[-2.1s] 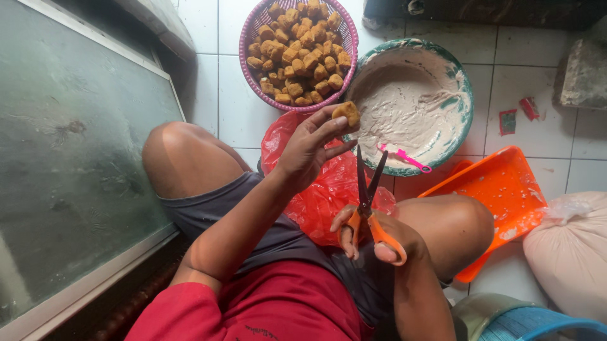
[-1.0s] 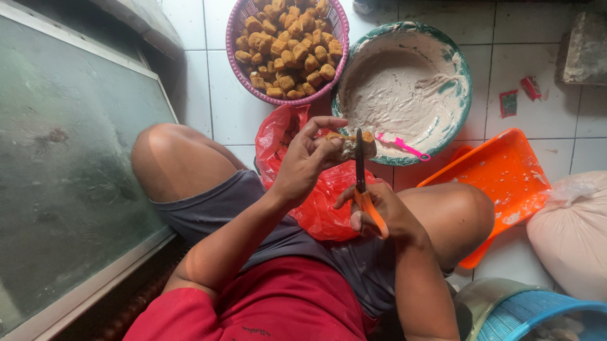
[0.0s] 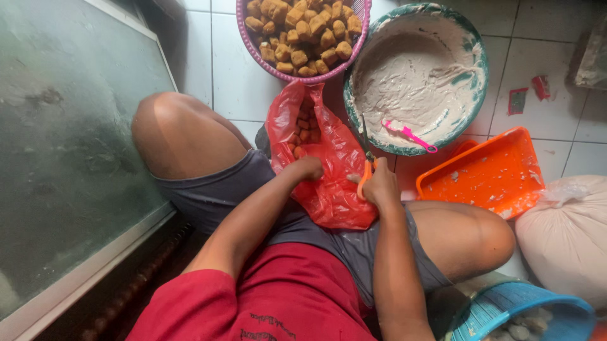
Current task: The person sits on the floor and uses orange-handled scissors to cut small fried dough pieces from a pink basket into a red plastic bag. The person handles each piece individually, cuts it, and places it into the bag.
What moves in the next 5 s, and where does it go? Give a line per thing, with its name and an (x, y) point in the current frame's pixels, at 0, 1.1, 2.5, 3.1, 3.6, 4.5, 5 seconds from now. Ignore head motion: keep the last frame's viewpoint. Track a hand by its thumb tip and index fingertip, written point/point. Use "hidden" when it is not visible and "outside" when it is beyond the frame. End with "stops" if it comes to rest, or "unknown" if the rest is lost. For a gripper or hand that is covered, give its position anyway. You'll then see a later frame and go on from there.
orange-handled scissors: (368, 163) (416, 186) (438, 203) (426, 184) (433, 166) (464, 145) (425, 191)
red plastic bag: (321, 161) (341, 175) (336, 175) stops
fried dough piece: hidden hidden (435, 118) (440, 141) (399, 110) hidden hidden
fried dough piece: hidden hidden (409, 146) (409, 146) (411, 140) (414, 131) (409, 101)
left hand: (321, 178)/(319, 176) (315, 155)/(314, 146) (425, 116)/(430, 119) (432, 160)/(436, 142) (383, 116)/(392, 107) (408, 132)/(414, 132) (394, 108)/(406, 110)
right hand: (348, 177)/(375, 164) (415, 198)/(424, 190) (458, 242)/(396, 212) (415, 209)/(408, 200) (419, 194)/(410, 186) (426, 168)/(425, 158) (464, 232)/(392, 212)

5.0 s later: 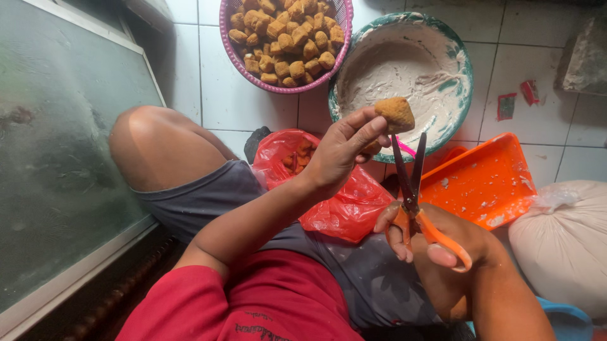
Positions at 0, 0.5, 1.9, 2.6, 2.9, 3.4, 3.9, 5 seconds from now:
orange-handled scissors: (412, 207) (412, 202) (414, 171) (406, 194) (403, 192) (401, 182) (394, 175) (338, 169)
red plastic bag: (327, 194) (327, 194) (327, 194) (327, 194) (327, 194) (327, 194) (327, 194) (310, 195)
fried dough piece: (395, 115) (404, 150) hidden hidden hidden hidden hidden hidden
fried dough piece: (371, 147) (367, 162) (349, 85) (396, 122) (400, 147) (394, 144) hidden hidden
left hand: (378, 122)/(392, 123) (394, 160)/(405, 152) (344, 82)/(351, 69) (393, 123)/(402, 91) (400, 153)/(403, 144) (387, 144)/(400, 131) (292, 72)/(286, 76) (309, 163)/(310, 162)
right hand: (450, 255)/(380, 226) (404, 240)/(395, 226) (394, 202)/(389, 195) (429, 244)/(379, 213) (392, 224)/(386, 212) (385, 213)/(385, 203) (380, 203)/(386, 199) (326, 176)/(330, 167)

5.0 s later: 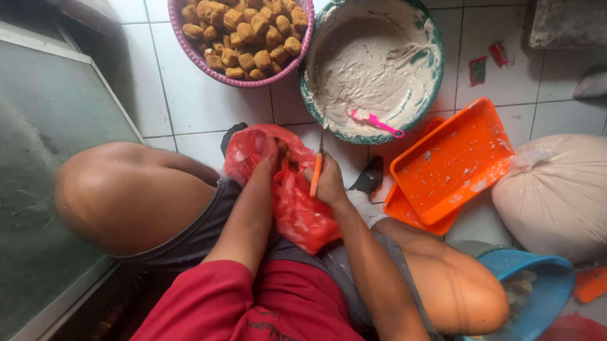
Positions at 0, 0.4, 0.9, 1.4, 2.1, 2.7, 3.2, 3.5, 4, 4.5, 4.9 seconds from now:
orange-handled scissors: (319, 161) (353, 162) (358, 165) (344, 158) (382, 152) (339, 199) (328, 191) (341, 168) (344, 164) (373, 166) (386, 158)
red plastic bag: (294, 189) (301, 189) (303, 171) (305, 180) stops
fried dough piece: hidden hidden hidden hidden (338, 138) (338, 130) (332, 149) (296, 114) hidden hidden hidden
fried dough piece: hidden hidden hidden hidden hidden (319, 128) (314, 145) (290, 148) (312, 124) (340, 141) (355, 135)
left hand: (290, 156)/(290, 154) (297, 152)/(298, 147) (293, 155)/(294, 151) (308, 126)/(305, 146) (340, 133)/(345, 135) (342, 137)/(343, 126) (335, 157)/(334, 147) (291, 107)/(300, 117) (307, 80)/(316, 78) (356, 133)/(356, 128) (354, 137)/(356, 135)
right hand: (307, 169)/(310, 160) (329, 188)/(337, 168) (342, 182)/(357, 172) (325, 162)/(334, 157) (353, 164)/(356, 153) (361, 236)/(310, 209) (319, 216)/(313, 207) (324, 179)/(324, 178) (321, 172)/(322, 171) (345, 169)/(345, 170) (357, 171)/(354, 162)

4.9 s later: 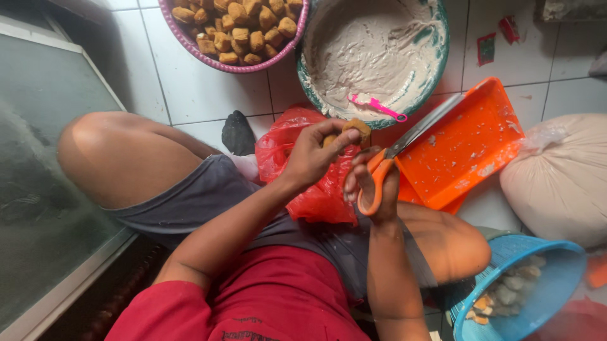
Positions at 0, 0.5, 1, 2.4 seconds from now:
orange-handled scissors: (389, 156) (352, 202) (350, 203) (361, 158)
fried dough piece: (357, 132) (352, 122) (361, 164) hidden
fried dough piece: (331, 141) (320, 128) (332, 158) (341, 144)
left hand: (355, 134)/(358, 132) (350, 128)/(354, 125) (358, 177)/(355, 164) (344, 146)/(354, 132)
right hand: (357, 169)/(355, 160) (389, 243)/(320, 223) (347, 235)/(332, 221) (338, 163)/(332, 169)

